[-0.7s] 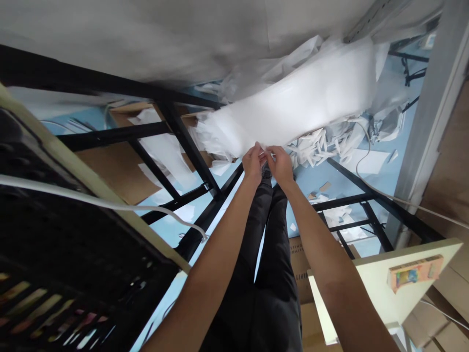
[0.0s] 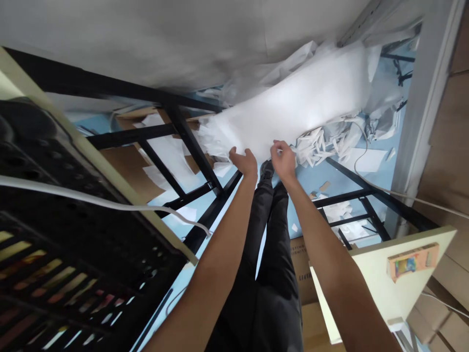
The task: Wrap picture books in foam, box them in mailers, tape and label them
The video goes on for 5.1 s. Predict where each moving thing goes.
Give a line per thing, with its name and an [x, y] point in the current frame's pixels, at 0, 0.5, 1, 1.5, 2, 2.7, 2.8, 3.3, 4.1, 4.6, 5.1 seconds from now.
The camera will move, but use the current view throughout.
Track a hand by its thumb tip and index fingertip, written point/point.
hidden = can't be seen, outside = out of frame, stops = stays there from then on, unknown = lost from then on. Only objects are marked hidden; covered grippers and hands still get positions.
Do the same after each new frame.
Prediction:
white foam sheet: [262, 127] [289, 139] [364, 197] [439, 343] outside [377, 314] [375, 312] [375, 312] outside [395, 334] [382, 311]
left hand: [248, 147]/[245, 146] [262, 129]/[280, 133] [297, 166]/[311, 159] outside/[421, 311] outside/[391, 333] [347, 314]/[360, 316] [349, 312]/[355, 314] [351, 321]/[349, 320] [392, 350]/[389, 332] [370, 289]/[368, 279] [373, 277]/[369, 267]
right hand: [273, 146]/[269, 148] [306, 171]/[302, 175] [373, 221]/[356, 218] [412, 341]/[399, 321] unknown

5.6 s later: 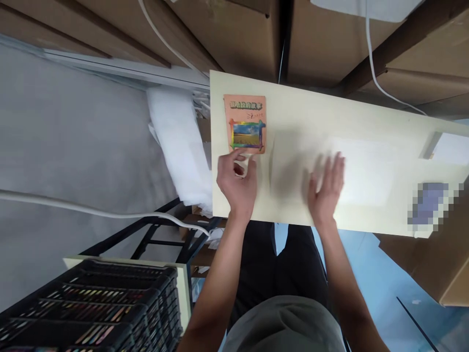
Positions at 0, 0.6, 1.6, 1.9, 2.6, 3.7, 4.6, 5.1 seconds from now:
white foam sheet: [330, 171] [330, 171] [336, 169] [341, 169] [344, 166] [371, 175] [360, 172] [363, 171]
orange picture book: [245, 124] [244, 127] [304, 165] [303, 163] [305, 165] [335, 181] [339, 177] [345, 168]
left hand: [252, 156]/[245, 149] [233, 132]/[232, 140] [277, 171]/[273, 168] [287, 173]/[284, 168] [291, 168]/[286, 163] [355, 143]/[340, 152] [363, 149]/[355, 141] [375, 173]/[372, 171]
right hand: [307, 175]/[321, 154] [263, 151]/[261, 144] [314, 171]/[318, 176] [312, 169]/[318, 172] [316, 172]/[312, 170] [329, 196]/[323, 186] [360, 190]/[357, 194] [385, 196]/[381, 199]

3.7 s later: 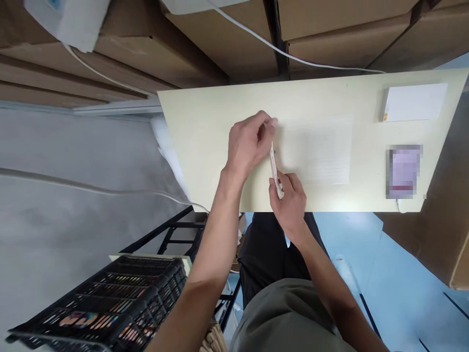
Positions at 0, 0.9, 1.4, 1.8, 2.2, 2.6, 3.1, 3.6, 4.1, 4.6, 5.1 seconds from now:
white foam sheet: [308, 152] [313, 152] [308, 149] [293, 146] [287, 148] [287, 148] [210, 142] [180, 121] [186, 127] [181, 125] [181, 125]
orange picture book: [275, 164] [294, 160] [288, 150] [284, 144] [286, 148] [286, 148] [208, 144] [180, 123] [185, 127] [180, 126] [180, 126]
left hand: [278, 121]/[272, 135] [312, 126]/[301, 121] [326, 149]/[323, 148] [286, 157]/[283, 162] [273, 157]/[271, 159] [281, 157]/[280, 162] [219, 160]/[222, 156] [193, 132]/[192, 126] [192, 139]/[184, 129] [34, 293]/[23, 283] outside
right hand: [272, 180]/[271, 172] [319, 170]/[322, 175] [343, 172]/[341, 176] [292, 180]/[287, 182] [295, 165]/[291, 159] [282, 165]/[284, 156] [226, 168]/[219, 150] [203, 138]/[200, 122] [206, 143]/[205, 130] [93, 243]/[109, 221] outside

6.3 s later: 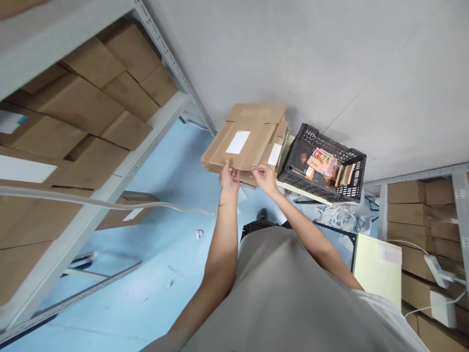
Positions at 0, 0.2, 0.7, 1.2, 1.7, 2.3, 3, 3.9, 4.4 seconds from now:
cardboard mailer box: [244, 139] [249, 133] [362, 164] [420, 287] [401, 307] [417, 323] [422, 330] [414, 319] [414, 320]
left hand: [228, 159]/[229, 164] [233, 152]/[231, 156] [336, 178]/[329, 174] [422, 263]/[412, 252] [403, 275]/[406, 272] [431, 293]/[421, 290] [432, 301]/[426, 297] [434, 322]/[422, 317] [420, 317]/[413, 313]
right hand: [251, 167]/[256, 173] [255, 169]/[261, 178] [385, 221]/[370, 225] outside outside outside outside outside outside

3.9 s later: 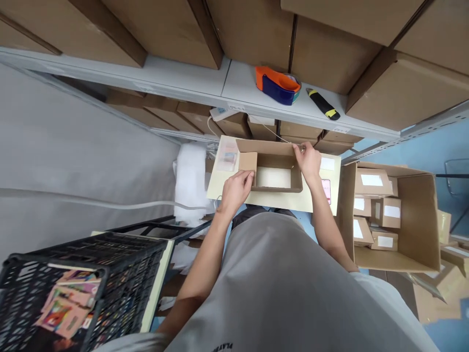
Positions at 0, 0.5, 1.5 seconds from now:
left hand: [252, 174]/[257, 175] [251, 188]/[255, 184] [248, 152]/[248, 148]
right hand: [294, 144]/[299, 147] [292, 137]/[297, 142] [287, 161]/[289, 165]

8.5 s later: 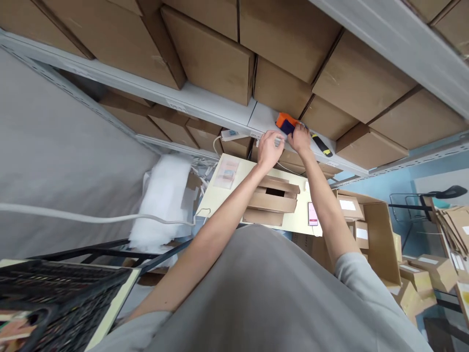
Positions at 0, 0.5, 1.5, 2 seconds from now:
orange and blue tape dispenser: [288, 124] [266, 149] [269, 185] [272, 193]
left hand: [280, 141]/[283, 140] [264, 166]/[264, 162] [259, 188]/[255, 181] [268, 185]/[266, 183]
right hand: [291, 133]/[294, 125] [269, 160]/[268, 154] [269, 193]/[264, 187] [272, 204]/[269, 197]

